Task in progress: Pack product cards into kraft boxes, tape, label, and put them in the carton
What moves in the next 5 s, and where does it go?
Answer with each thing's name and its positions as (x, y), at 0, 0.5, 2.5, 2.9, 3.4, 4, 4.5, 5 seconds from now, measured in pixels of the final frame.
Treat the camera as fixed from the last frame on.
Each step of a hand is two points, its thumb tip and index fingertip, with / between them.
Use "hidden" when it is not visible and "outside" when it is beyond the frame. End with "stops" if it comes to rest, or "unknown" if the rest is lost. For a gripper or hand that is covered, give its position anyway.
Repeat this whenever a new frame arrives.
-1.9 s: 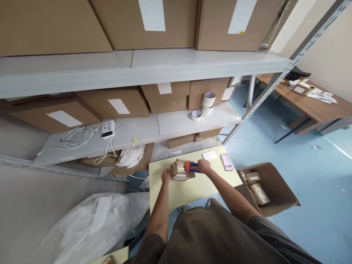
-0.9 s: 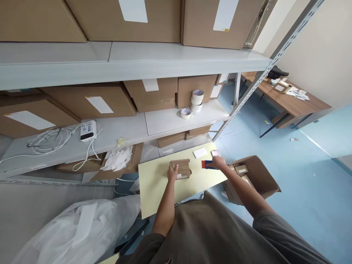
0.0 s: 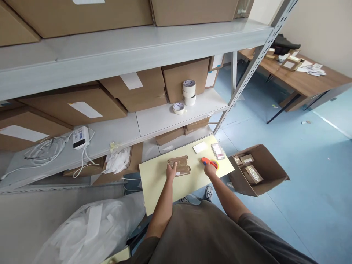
single white label: hidden hidden hidden hidden (203, 147) (204, 146) (181, 158) (173, 156)
left hand: (175, 162)/(173, 163) (175, 163)/(172, 163) (195, 150)/(194, 147) (202, 148)/(200, 148) (207, 143)/(204, 144) (206, 142)/(205, 142) (187, 163)/(184, 162) (180, 162)/(179, 161)

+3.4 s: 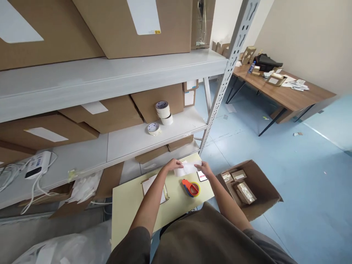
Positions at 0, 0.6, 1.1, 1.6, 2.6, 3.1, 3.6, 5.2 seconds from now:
strip of white labels: (188, 168) (187, 167) (179, 171) stops
single white label: (180, 171) (181, 171) (149, 188) (138, 188) (158, 194) (162, 192) (164, 191) (71, 222)
left hand: (185, 168)/(183, 167) (183, 166)/(184, 165) (155, 195)/(156, 192) (144, 197)/(146, 192) (163, 193)/(164, 188) (167, 191)/(169, 186) (168, 189)/(169, 187) (63, 234)/(74, 228)
right hand: (194, 165)/(196, 166) (189, 167)/(190, 165) (153, 183)/(152, 178) (153, 194)/(155, 195) (163, 192)/(163, 194) (168, 192)/(169, 191) (171, 189)/(173, 189) (101, 200)/(108, 194)

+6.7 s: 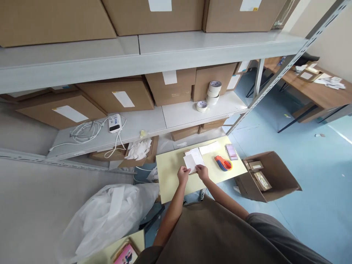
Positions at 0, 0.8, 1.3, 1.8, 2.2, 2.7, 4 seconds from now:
small kraft box: (195, 159) (195, 159) (195, 159) (195, 159) (192, 162) (181, 160) (277, 168)
single white label: (190, 164) (194, 160) (193, 160) (195, 160) (191, 161) (175, 161) hidden
left hand: (190, 168)/(186, 170) (191, 168)/(190, 169) (192, 170)/(190, 170) (192, 166)/(191, 162) (190, 168)/(187, 160) (182, 168)/(177, 161) (298, 171)/(288, 162)
right hand: (195, 167)/(195, 167) (198, 168)/(197, 166) (198, 168)/(197, 166) (196, 170)/(195, 165) (206, 168)/(207, 164) (186, 166)/(187, 168) (306, 178)/(305, 174)

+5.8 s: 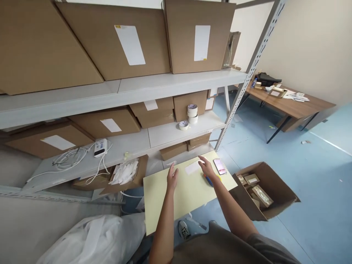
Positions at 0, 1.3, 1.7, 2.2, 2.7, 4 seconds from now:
orange and blue tape dispenser: (211, 180) (213, 173) (200, 158) (183, 163) (178, 143) (174, 135)
left hand: (179, 167)/(175, 163) (203, 189)/(201, 187) (186, 164)/(183, 158) (170, 160)/(173, 161) unknown
right hand: (200, 162)/(198, 156) (209, 177)/(209, 174) (203, 165)/(201, 161) (188, 168)/(185, 162) (182, 150)/(179, 143) (169, 191)/(164, 186)

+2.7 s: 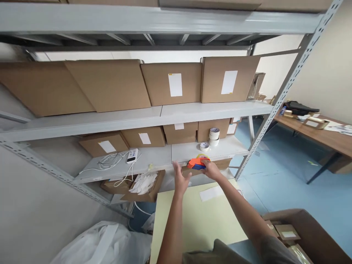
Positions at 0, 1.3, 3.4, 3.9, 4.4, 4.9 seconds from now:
orange and blue tape dispenser: (199, 163) (194, 153) stops
pink and yellow product card: hidden outside outside outside (197, 214) (200, 200)
right hand: (202, 170)/(200, 162) (184, 212)/(178, 206) outside outside (203, 219)/(201, 211) (203, 210)/(202, 200)

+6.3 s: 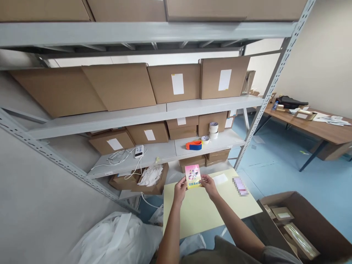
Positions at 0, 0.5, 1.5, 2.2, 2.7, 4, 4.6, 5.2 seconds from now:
orange and blue tape dispenser: (195, 145) (195, 145) (195, 145) (195, 145) (195, 145) (218, 188) (231, 199) (239, 201)
pink and yellow product card: (193, 177) (196, 193) (178, 197) (172, 193) stops
left hand: (188, 181)/(188, 176) (194, 197)/(193, 192) unknown
right hand: (199, 180)/(199, 177) (202, 194)/(203, 192) (178, 202)/(179, 199) (187, 186)/(189, 182) (201, 157)/(198, 150) (220, 194)/(219, 188) (233, 200)/(232, 196) (208, 198)/(204, 192)

